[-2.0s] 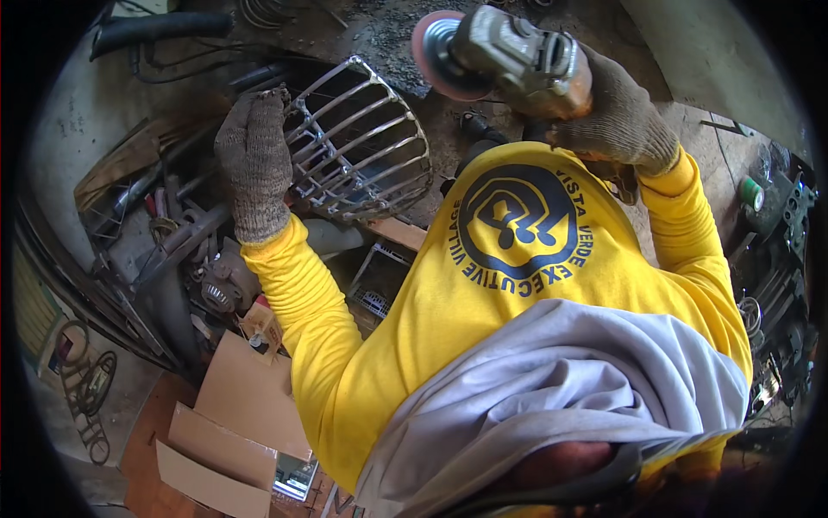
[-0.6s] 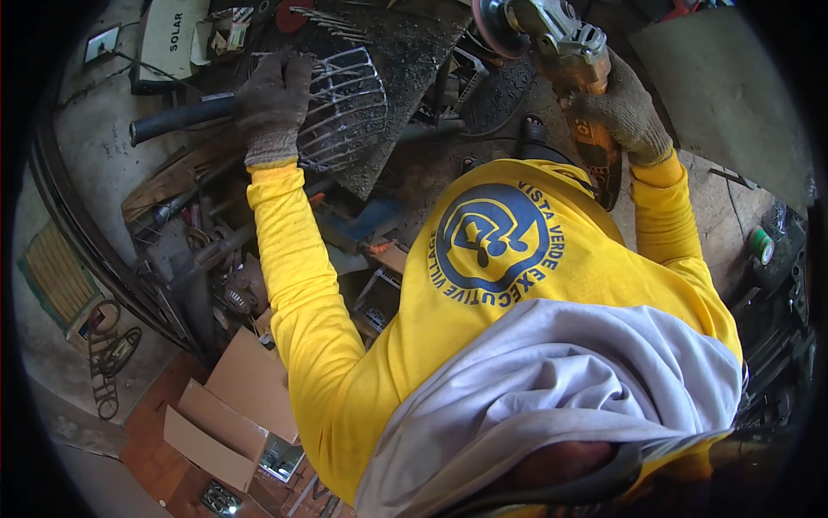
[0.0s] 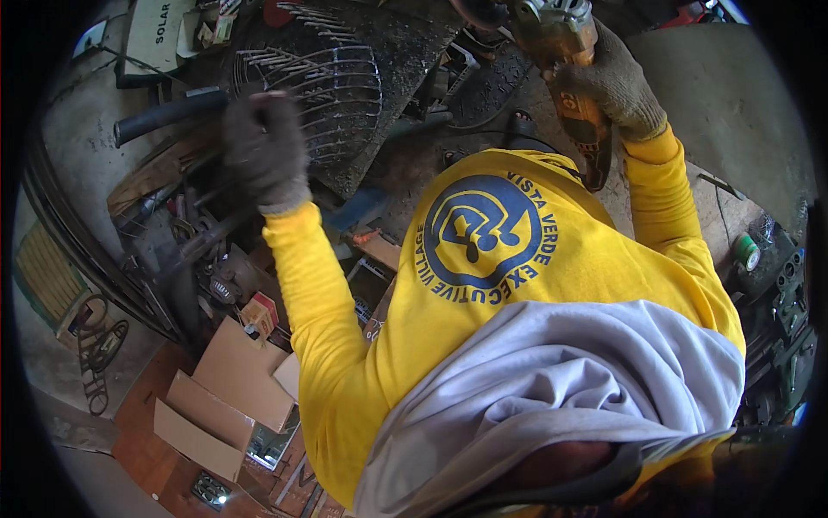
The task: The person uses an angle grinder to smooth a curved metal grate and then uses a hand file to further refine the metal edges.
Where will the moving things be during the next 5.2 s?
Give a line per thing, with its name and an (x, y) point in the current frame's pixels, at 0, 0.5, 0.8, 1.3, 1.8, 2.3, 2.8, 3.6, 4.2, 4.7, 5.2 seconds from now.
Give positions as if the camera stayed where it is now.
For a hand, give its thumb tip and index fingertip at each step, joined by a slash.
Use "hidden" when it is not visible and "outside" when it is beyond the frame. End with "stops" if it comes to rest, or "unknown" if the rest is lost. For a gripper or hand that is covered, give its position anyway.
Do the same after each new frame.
curved metal wire grate: (326, 106) (326, 106) (326, 106) (326, 106) (326, 106) (326, 106) (331, 101) (353, 68) (326, 117) (342, 143) (368, 139)
orange angle grinder: (569, 67) (445, 26) (425, 21) (388, 38) (369, 40) (378, 43) (396, 40) (436, 32) (429, 14) (430, 1) (402, 33)
left hand: (288, 93)/(275, 96) (511, 101)/(494, 77) (494, 99)/(479, 68) (463, 72)/(435, 72) (438, 66)/(390, 54) (448, 68)/(402, 52) (355, 65)/(325, 44) (353, 26)/(325, 24) (252, 171)/(251, 171) (278, 225)/(273, 217) (285, 209)/(289, 205)
right hand: (554, 74)/(540, 1) outside outside (347, 14)/outside (334, 22)/outside (343, 25)/outside (362, 23)/outside (399, 14)/outside (396, 12)/outside (418, 4)/outside (441, 140)/(392, 118)

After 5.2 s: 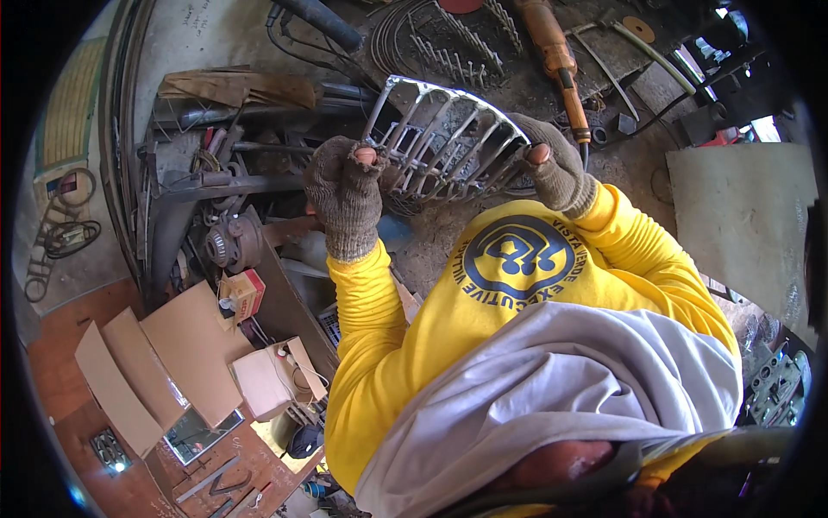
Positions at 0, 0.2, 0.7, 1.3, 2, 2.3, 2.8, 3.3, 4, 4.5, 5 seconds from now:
curved metal wire grate: (442, 142) (441, 149) (441, 154) (449, 146) (450, 156) (442, 144) (444, 134) (410, 139) (409, 144) (428, 144) (386, 115)
left hand: (369, 145)/(362, 153) (357, 143)/(355, 147) (353, 144)/(354, 148) (378, 141)/(369, 143) (380, 167)/(383, 162) (371, 172)/(362, 160) (383, 157)/(352, 143) (338, 153)/(339, 133) (314, 120)/(320, 96) (302, 106)/(301, 82) (326, 116)/(315, 95)
right hand: (537, 148)/(485, 125) (533, 150)/(489, 139) (529, 157)/(496, 145) (520, 155)/(508, 161) (535, 162)/(515, 164) (579, 111)/(510, 106) (561, 139)/(530, 135) (536, 121)/(496, 118) (491, 108)/(480, 112) (514, 58)/(493, 24) (565, 58)/(567, 25)

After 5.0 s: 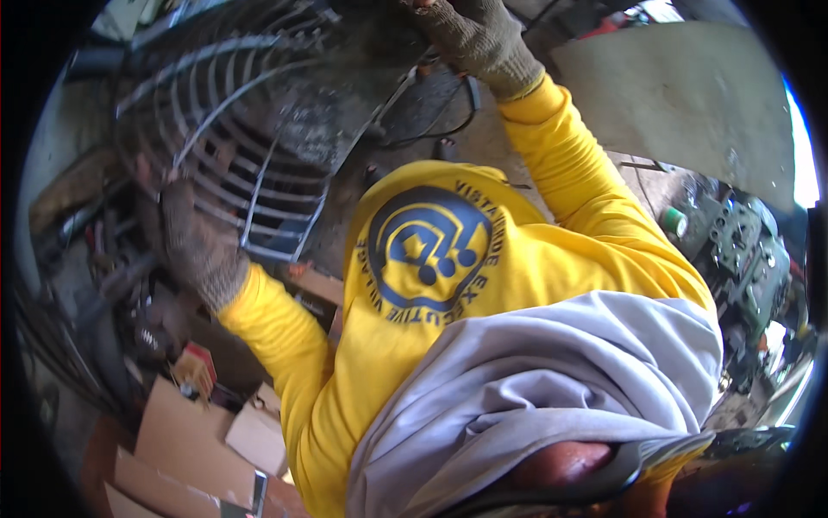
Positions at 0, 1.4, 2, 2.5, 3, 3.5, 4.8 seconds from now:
curved metal wire grate: (233, 140) (272, 152) (299, 136) (302, 135) stops
metal-handled chipping hammer: hidden (483, 57) (390, 81) (376, 105) (385, 91) (387, 88) (395, 78)
left hand: (166, 184)/(149, 161) (242, 164)/(210, 160) (283, 132)/(244, 120) (287, 136)/(247, 119) (295, 134)/(253, 117) (288, 143)/(243, 126) (300, 142)/(249, 126)
right hand: outside (487, 89)/(477, 75) (428, 128)/(420, 90) (424, 140)/(412, 103) (428, 137)/(415, 96) (429, 139)/(416, 93) (422, 121)/(413, 81)

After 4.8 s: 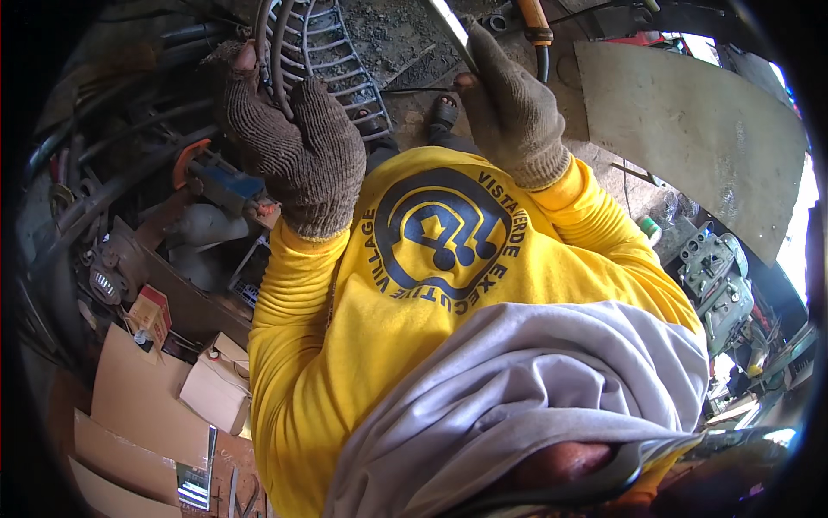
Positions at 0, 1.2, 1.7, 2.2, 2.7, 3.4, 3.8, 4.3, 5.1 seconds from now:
metal-handled chipping hammer: (453, 28) (448, 39) (439, 34) (423, 35) (433, 34) (452, 33) (439, 38) (454, 33) (425, 44)
left hand: (309, 79)/(247, 50) (312, 73)/(239, 50) (314, 72)/(247, 41) (313, 69)/(245, 36) (310, 68)/(242, 34) (309, 67)/(238, 40) (311, 60)/(241, 33) (311, 66)/(244, 35) (315, 70)/(241, 38)
right hand: (459, 83)/(462, 35) (457, 110)/(463, 58) (452, 89)/(459, 42) (445, 95)/(445, 55) (447, 94)/(449, 51) (449, 92)/(449, 54) (453, 96)/(454, 58) stops

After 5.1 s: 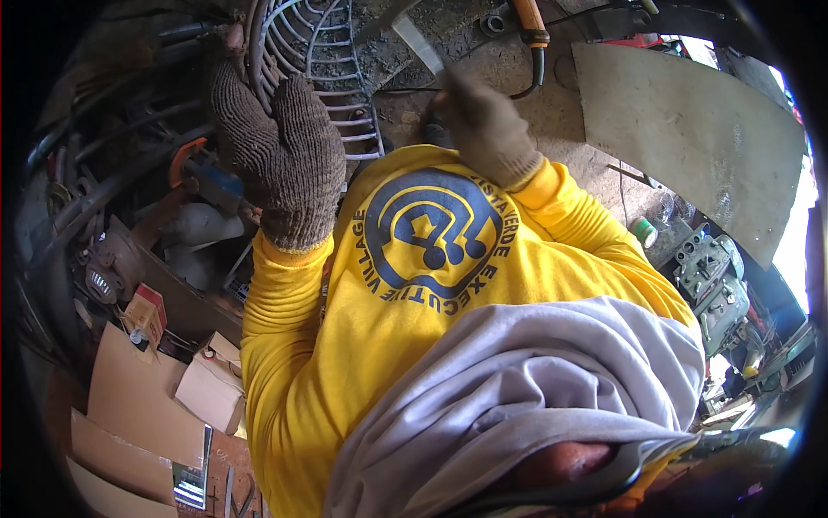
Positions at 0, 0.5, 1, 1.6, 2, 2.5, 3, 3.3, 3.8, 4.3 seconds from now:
curved metal wire grate: (314, 71) (314, 70) (291, 77) (312, 76) stops
metal-handled chipping hammer: (419, 45) (455, 32) (446, 50) (454, 37) (429, 43) (426, 33) (406, 49) (442, 45) (407, 54) (402, 61)
left hand: (309, 71)/(236, 40) (289, 78)/(235, 36) (247, 76)/(195, 32) (301, 63)/outside (302, 70)/(286, 10) (303, 62)/(291, 12) (301, 69)/(294, 14) (296, 52)/(249, 8) (308, 67)/(261, 1) (305, 64)/(243, 3)
right hand: (450, 93)/(453, 58) (458, 87)/(460, 53) (457, 95)/(456, 82) (447, 101)/(449, 64) (439, 97)/(441, 63) (433, 94)/(437, 62) (427, 99)/(430, 69) (445, 104)/(448, 62) (435, 107)/(433, 68) (430, 104)/(427, 67)

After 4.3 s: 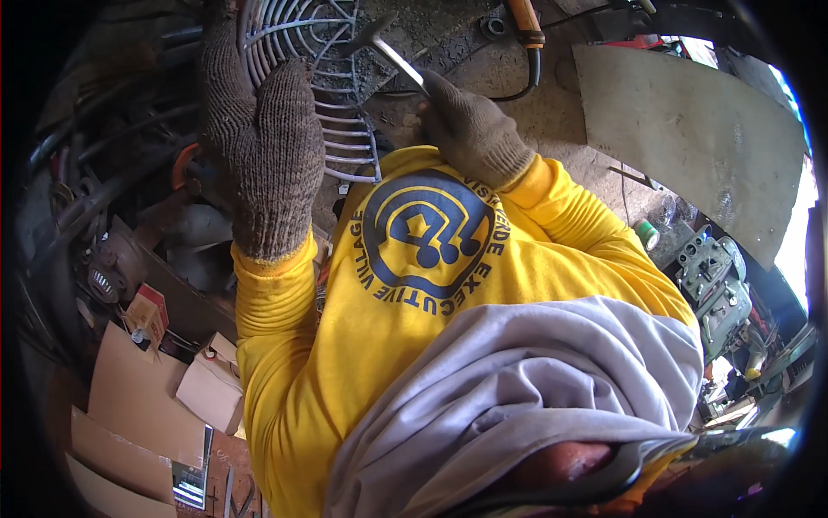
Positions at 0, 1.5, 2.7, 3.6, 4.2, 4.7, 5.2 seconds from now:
curved metal wire grate: (314, 75) (318, 73) (318, 69) (294, 67) stops
metal-handled chipping hammer: (400, 62) (430, 51) (411, 68) (452, 33) (443, 28) (441, 53) (414, 51)
left hand: (302, 67)/(240, 7) (304, 61)/(260, 11) (303, 63)/(279, 25) (265, 88)/(246, 60) (277, 77)/(231, 51) (275, 80)/(231, 54) (270, 91)/(228, 68)
right hand: (429, 105)/(425, 68) (440, 112)/(443, 65) (439, 113)/(437, 73) (442, 97)/(445, 66) (439, 95)/(442, 54) (440, 111)/(441, 73) (438, 106)/(436, 70)

